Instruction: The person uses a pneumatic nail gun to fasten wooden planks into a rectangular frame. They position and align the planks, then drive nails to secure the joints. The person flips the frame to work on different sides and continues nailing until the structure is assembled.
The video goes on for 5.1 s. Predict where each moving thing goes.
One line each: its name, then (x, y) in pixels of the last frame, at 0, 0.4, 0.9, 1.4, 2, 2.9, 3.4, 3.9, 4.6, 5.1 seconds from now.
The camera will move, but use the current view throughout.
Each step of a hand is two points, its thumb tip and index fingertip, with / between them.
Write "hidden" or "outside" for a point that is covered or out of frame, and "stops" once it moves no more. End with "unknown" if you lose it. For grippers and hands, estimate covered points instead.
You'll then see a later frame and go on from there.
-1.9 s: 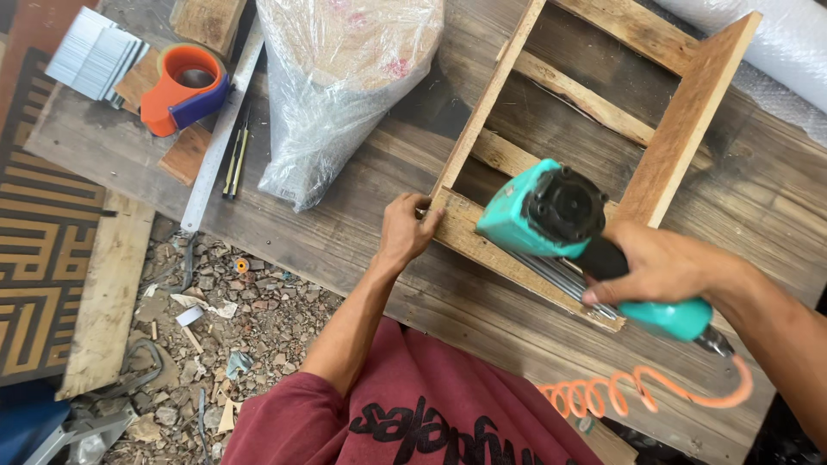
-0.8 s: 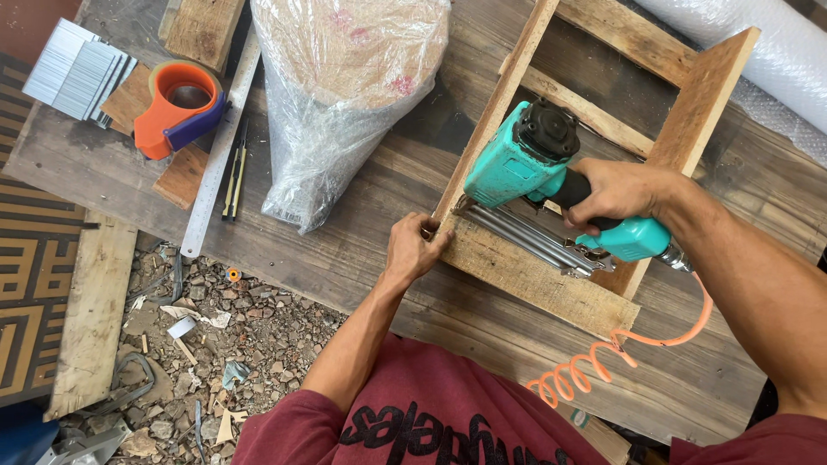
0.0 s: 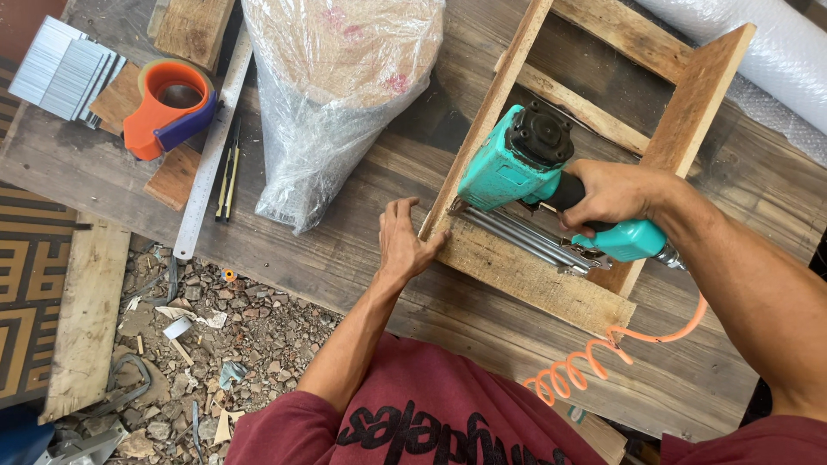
teal pneumatic nail gun: (548, 189) (546, 190) (557, 208) (531, 251) (524, 247) (515, 266) (521, 272) (530, 247) (549, 222) (542, 222)
left hand: (446, 236)/(418, 201) (447, 236)/(416, 198) (447, 236)/(436, 226) (431, 255)/(432, 234) (475, 263)/(466, 170) (474, 303)/(474, 209) (480, 311)/(485, 212) (479, 271)/(488, 177) (509, 232)/(516, 147) (498, 234)/(505, 149)
right hand: (548, 239)/(574, 236) (548, 239)/(576, 238) (552, 262)/(576, 259) (541, 295)/(558, 292) (524, 290)/(546, 289) (513, 298)/(522, 282) (528, 301)/(531, 282) (533, 288)/(546, 280) (542, 268)/(567, 262) (541, 268)/(560, 263)

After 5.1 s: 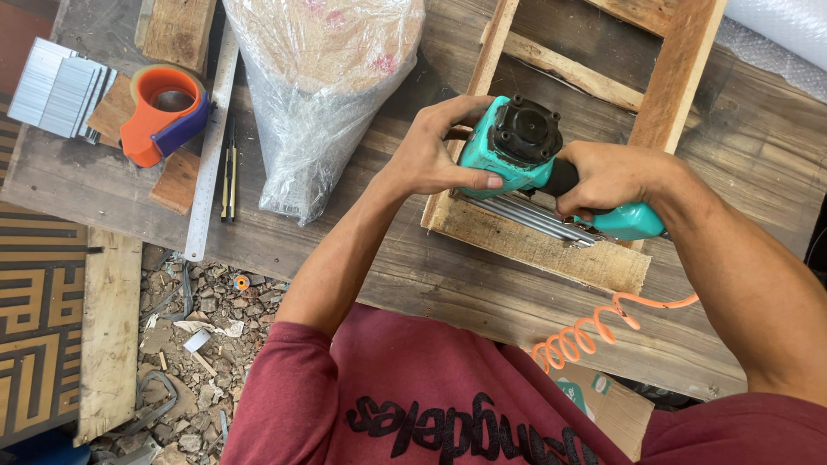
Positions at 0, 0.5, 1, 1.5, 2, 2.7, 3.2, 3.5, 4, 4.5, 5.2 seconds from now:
teal pneumatic nail gun: (545, 172) (542, 172) (540, 174) (543, 188) (540, 185) (533, 180) (565, 196) (660, 218) (779, 276) (705, 255) (680, 263)
wooden slatted frame: (570, 110) (570, 110) (570, 110) (570, 110) (570, 110) (570, 110) (570, 110) (570, 110) (549, 125) (537, 125) (533, 125)
left hand: (503, 185)/(501, 100) (498, 194)/(497, 109) (495, 192)/(494, 105) (500, 202)/(496, 119) (497, 197)/(494, 113) (490, 196)/(487, 115) (516, 216)/(517, 120) (537, 196)/(527, 143) (643, 262)/(618, 228) (622, 260)/(606, 255) (623, 263)/(603, 248)
right hand: (550, 222)/(568, 214) (545, 223)/(562, 218) (541, 223)/(557, 215) (544, 239)/(568, 234) (542, 236)/(568, 230) (534, 229)/(558, 223) (558, 243)/(579, 238) (641, 258)/(673, 261) (742, 304)/(759, 270) (669, 268)/(691, 251) (605, 311)/(629, 261)

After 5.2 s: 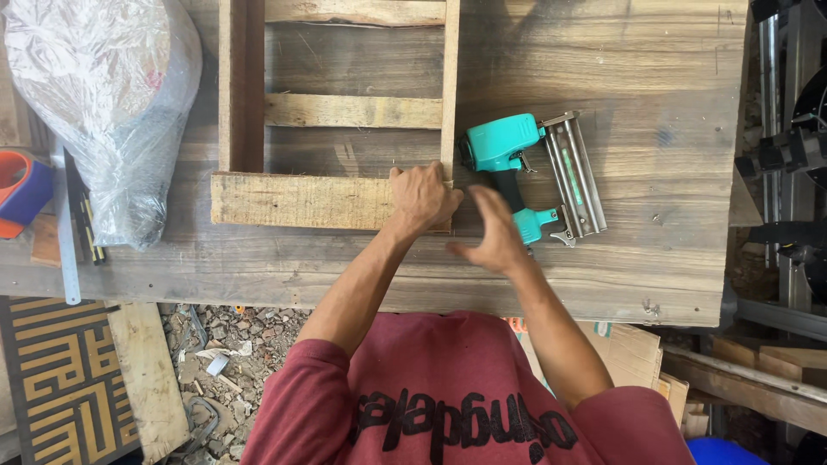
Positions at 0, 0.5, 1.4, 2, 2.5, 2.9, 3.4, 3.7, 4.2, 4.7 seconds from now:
teal pneumatic nail gun: (523, 174) (523, 174) (527, 170) (546, 155) (554, 227) (583, 208) (541, 145) (524, 138) (517, 124) (519, 123)
left hand: (457, 194)/(439, 184) (455, 196)/(440, 182) (457, 196)/(439, 184) (453, 179)/(444, 148) (429, 187)/(436, 144) (428, 184)/(435, 144) (426, 184)/(434, 146) (427, 186)/(437, 148) (432, 187)/(445, 162) (436, 181)/(427, 146)
right hand: (444, 251)/(467, 190) (437, 240)/(465, 191) (483, 212)/(517, 170) (534, 200)/(564, 158) (545, 271)/(552, 282) (576, 259)/(610, 253) (571, 192)/(564, 179) (541, 192)/(574, 182) (541, 174)/(565, 167) (546, 174)/(568, 165)

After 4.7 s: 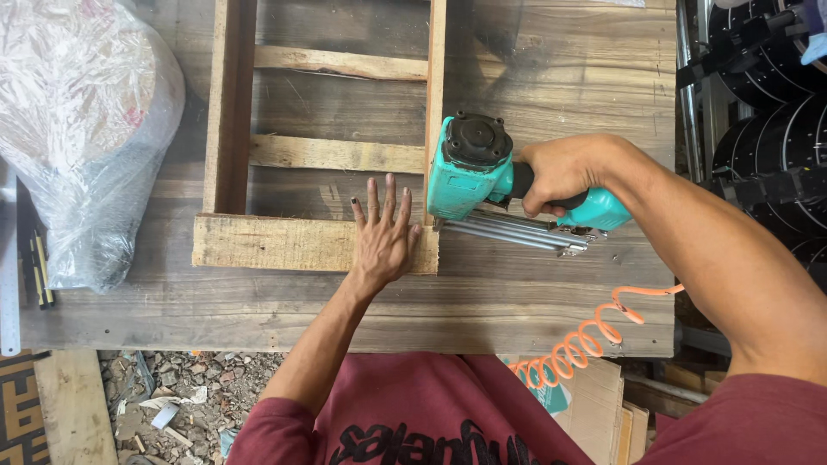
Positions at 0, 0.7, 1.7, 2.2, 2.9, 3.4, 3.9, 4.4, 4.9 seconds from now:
teal pneumatic nail gun: (504, 181) (498, 171) (502, 233) (498, 242) (499, 233) (516, 224) (511, 219) (502, 217) (507, 213)
left hand: (419, 223)/(409, 190) (417, 222)/(408, 188) (418, 220)/(411, 193) (417, 220)/(410, 210) (414, 220)/(408, 202) (419, 222)/(408, 227) (418, 219)/(412, 208) (417, 220)/(410, 197) (415, 218)/(408, 195)
right hand: (525, 223)/(545, 217) (521, 207)/(534, 200) (521, 274)/(539, 266) (520, 282)/(534, 274) (514, 277)/(533, 268) (529, 271)/(551, 262) (523, 265)/(548, 258) (519, 261)/(539, 251) (519, 259)/(544, 252)

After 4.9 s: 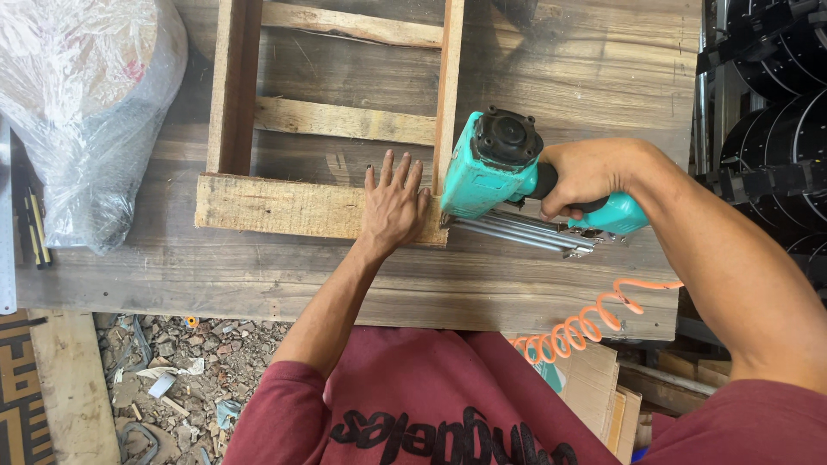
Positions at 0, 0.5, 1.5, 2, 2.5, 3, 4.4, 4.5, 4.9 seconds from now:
teal pneumatic nail gun: (526, 180) (533, 151) (516, 148) (539, 153) (542, 178) (527, 200) (496, 201) stops
wooden slatted frame: (335, 90) (334, 93) (332, 90) (333, 91) (334, 86) (335, 87) (366, 86) stops
left hand: (427, 187)/(420, 164) (429, 190)/(422, 165) (427, 187)/(419, 162) (427, 190)/(421, 175) (448, 212)/(416, 192) (444, 203)/(417, 198) (252, 227)/(252, 168) (249, 224)/(249, 166) (233, 222)/(184, 168)
right hand: (537, 227)/(563, 220) (548, 192)/(551, 182) (540, 187)/(558, 177) (547, 200)/(571, 195) (541, 208)/(542, 166) (498, 220)/(520, 184) (332, 243)/(349, 183) (323, 240)/(345, 183) (312, 240)/(332, 179)

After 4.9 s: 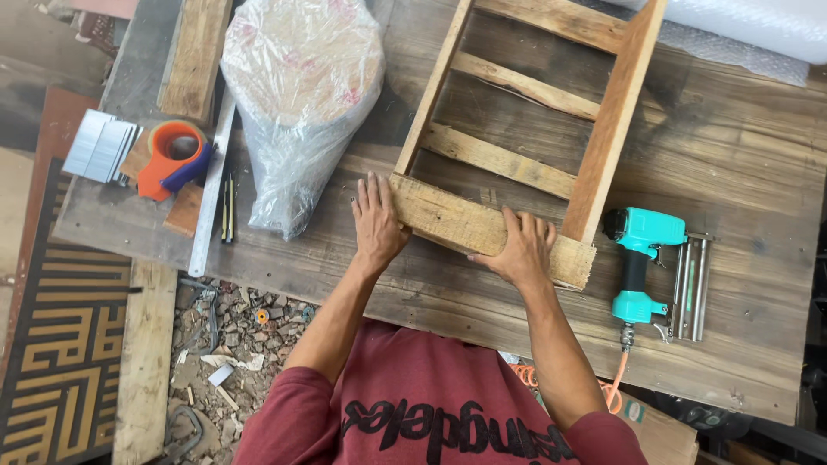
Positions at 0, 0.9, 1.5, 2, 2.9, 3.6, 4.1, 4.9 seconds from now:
wooden slatted frame: (519, 132) (527, 124) (527, 130) (527, 130) (527, 130) (522, 133) (514, 133) (531, 151)
small square wooden block: (185, 209) (185, 209) (185, 209) (202, 207) (234, 177) (521, 199) (522, 199) (508, 202)
left hand: (404, 232)/(383, 179) (425, 240)/(393, 193) (230, 212)/(184, 206) (214, 221)/(186, 217) (219, 177)/(195, 167) (461, 254)/(470, 203) (444, 248)/(464, 207) (425, 225)/(451, 189)
right hand: (474, 260)/(503, 210) (466, 261)/(492, 206) (325, 199)/(329, 155) (219, 212)/(217, 186) (263, 177)/(262, 158) (516, 214)/(525, 210) (520, 216)/(529, 215) (492, 220)/(506, 215)

